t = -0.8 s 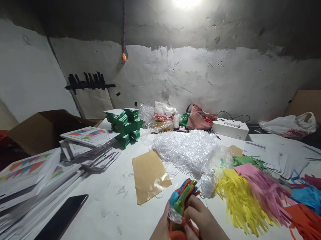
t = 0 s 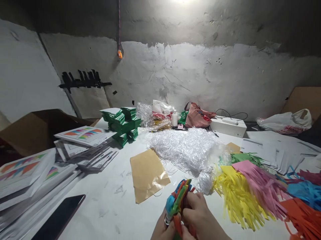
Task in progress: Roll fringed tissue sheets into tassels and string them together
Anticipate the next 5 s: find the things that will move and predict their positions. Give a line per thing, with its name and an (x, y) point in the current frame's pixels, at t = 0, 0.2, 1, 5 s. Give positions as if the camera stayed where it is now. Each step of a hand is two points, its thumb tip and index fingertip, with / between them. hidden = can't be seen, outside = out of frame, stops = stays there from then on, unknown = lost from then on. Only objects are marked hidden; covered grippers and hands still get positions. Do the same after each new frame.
left hand: (177, 211)/(182, 199) (174, 208)/(180, 199) (175, 195)/(180, 191) unknown
right hand: (183, 225)/(185, 226) (185, 224)/(181, 210) (189, 219)/(183, 213) (276, 149)/(278, 147)

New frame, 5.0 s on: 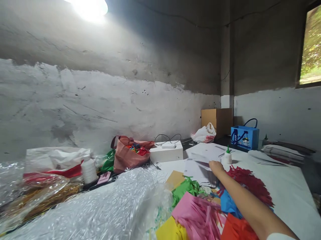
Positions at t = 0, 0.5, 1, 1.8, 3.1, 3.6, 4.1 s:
white cardboard packaging envelope: (205, 167) outside hidden hidden hidden hidden hidden
right hand: (207, 167)/(207, 163) outside unknown

